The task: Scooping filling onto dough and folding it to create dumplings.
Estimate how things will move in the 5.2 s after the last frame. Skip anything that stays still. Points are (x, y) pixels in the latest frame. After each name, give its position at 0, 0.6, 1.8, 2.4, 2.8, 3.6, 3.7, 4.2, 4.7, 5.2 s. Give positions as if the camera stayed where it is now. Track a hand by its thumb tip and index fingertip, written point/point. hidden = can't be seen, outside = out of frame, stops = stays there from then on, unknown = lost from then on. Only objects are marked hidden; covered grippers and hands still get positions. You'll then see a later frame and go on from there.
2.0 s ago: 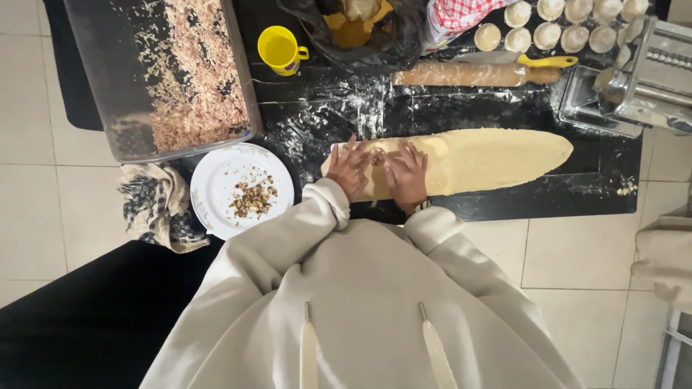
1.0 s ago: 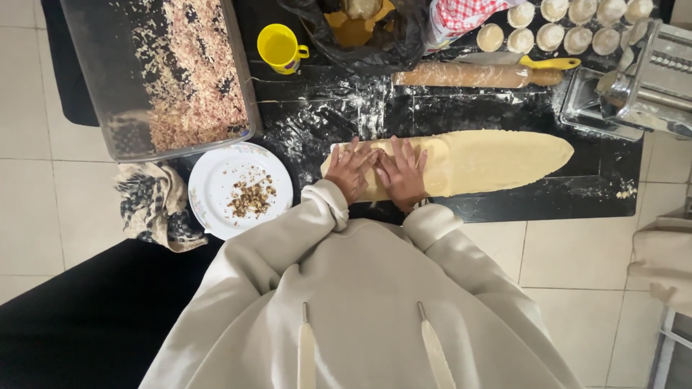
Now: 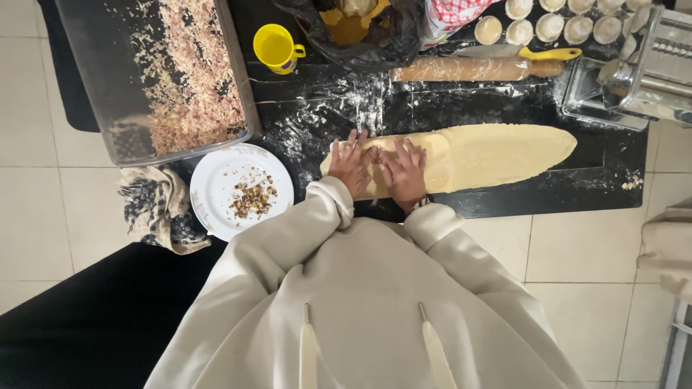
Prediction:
left hand: (367, 174)/(374, 147) (366, 182)/(376, 158) (367, 177)/(375, 158) (364, 174)/(373, 152) (362, 173)/(374, 149) (362, 177)/(369, 156) (364, 176)/(370, 157) (358, 178)/(363, 153) (244, 155)/(230, 134) (181, 167)/(168, 156)
right hand: (382, 166)/(383, 155) (384, 167)/(381, 155) (384, 172)/(381, 163) (385, 174)/(380, 160) (389, 168)/(382, 152) (379, 170)/(376, 157) (378, 172)/(374, 158) (374, 175)/(374, 172) (275, 166)/(261, 148) (268, 156)/(265, 147)

